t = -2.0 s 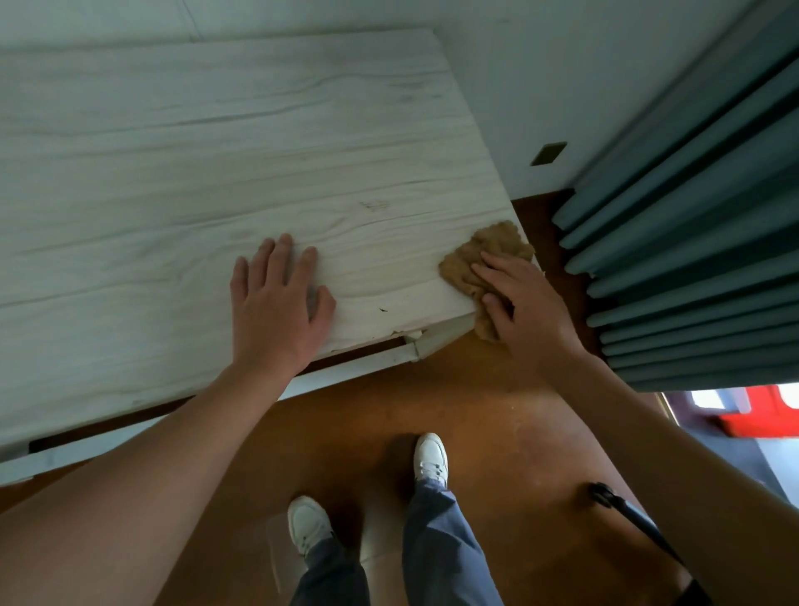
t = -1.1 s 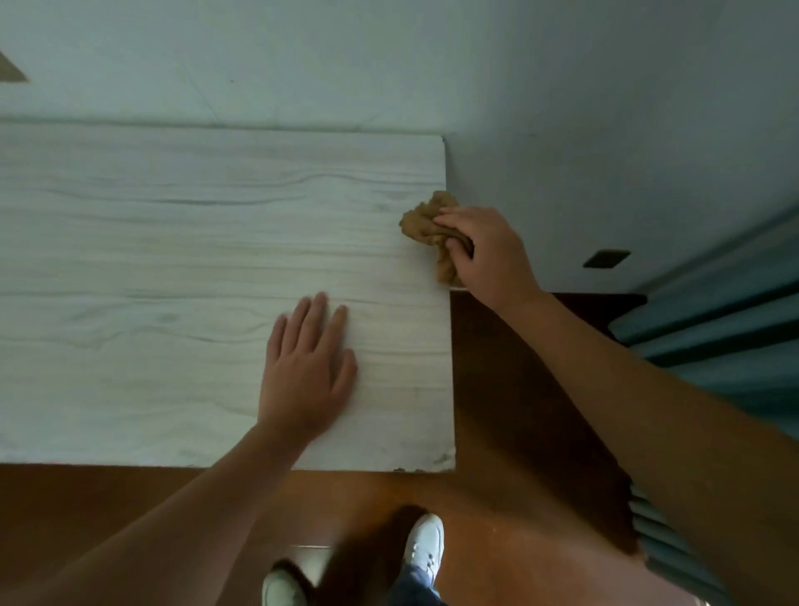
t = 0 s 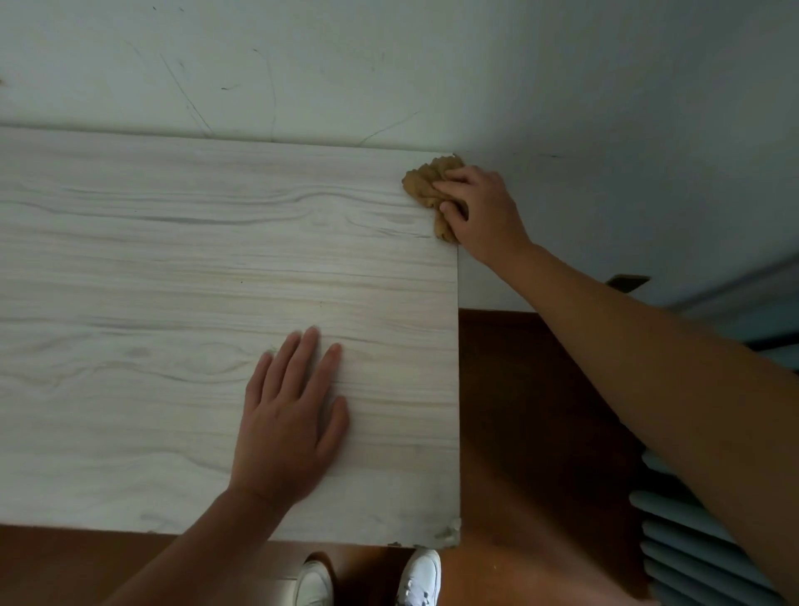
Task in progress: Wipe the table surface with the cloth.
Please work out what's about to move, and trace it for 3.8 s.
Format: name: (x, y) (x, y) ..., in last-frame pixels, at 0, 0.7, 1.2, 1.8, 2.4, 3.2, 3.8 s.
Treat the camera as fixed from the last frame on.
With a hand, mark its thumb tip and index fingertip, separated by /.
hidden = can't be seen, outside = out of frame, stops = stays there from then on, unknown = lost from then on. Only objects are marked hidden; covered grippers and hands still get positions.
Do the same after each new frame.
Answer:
brown cleaning cloth: (436, 190) (433, 324) (431, 422) (409, 525) (301, 510) (133, 504) outside
left hand: (337, 398)/(330, 346) (337, 399)/(329, 347) (337, 401)/(329, 347) (258, 484)/(271, 435) (33, 553)/(31, 476) outside outside
right hand: (447, 207)/(438, 190) (446, 351)/(436, 318) (444, 455)/(437, 415) (397, 562)/(397, 513) (282, 540)/(290, 495) (118, 533)/(130, 492) outside

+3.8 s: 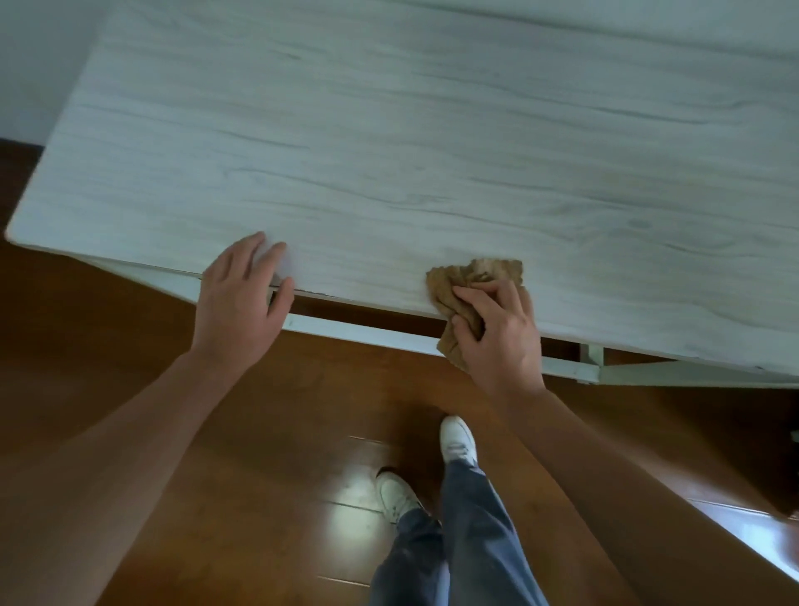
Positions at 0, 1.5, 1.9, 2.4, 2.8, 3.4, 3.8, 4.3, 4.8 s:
brown cleaning cloth: (472, 299) (143, 236) (37, 215) (51, 126) (76, 93) (114, 24) (77, 165) (100, 212) (161, 193)
left hand: (287, 283)/(276, 250) (33, 238)/(53, 220) outside (17, 230)/(30, 211) (62, 209)/(65, 194) (76, 208)/(76, 197) (44, 237)/(45, 226) (35, 238)/(40, 239) (96, 171)/(99, 151)
right hand: (459, 315)/(461, 289) (132, 259)/(137, 234) (29, 242)/(29, 221) (63, 143)/(48, 126) (91, 109)/(76, 102) (116, 47)/(102, 33) (92, 192)/(67, 184) (100, 236)/(90, 233) (174, 193)/(154, 171)

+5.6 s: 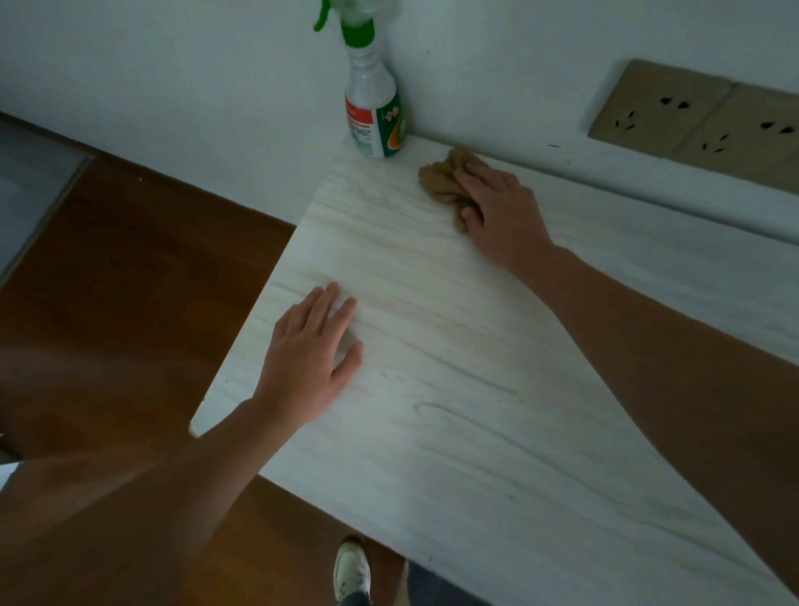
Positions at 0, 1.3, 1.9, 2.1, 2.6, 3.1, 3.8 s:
brown cleaning cloth: (454, 182) (477, 188) (473, 185) (471, 187) (525, 202) (546, 209) (545, 220)
left hand: (358, 343)/(350, 301) (459, 144)/(447, 139) (439, 216)/(445, 196) (430, 218)/(437, 190) (487, 229)/(495, 195) (483, 255)/(493, 231) (442, 277)/(445, 253)
right hand: (467, 213)/(462, 171) (506, 166)/(526, 152) (490, 216)/(488, 195) (488, 220)/(495, 186) (539, 235)/(554, 196) (547, 261)/(559, 228) (534, 308)/(562, 264)

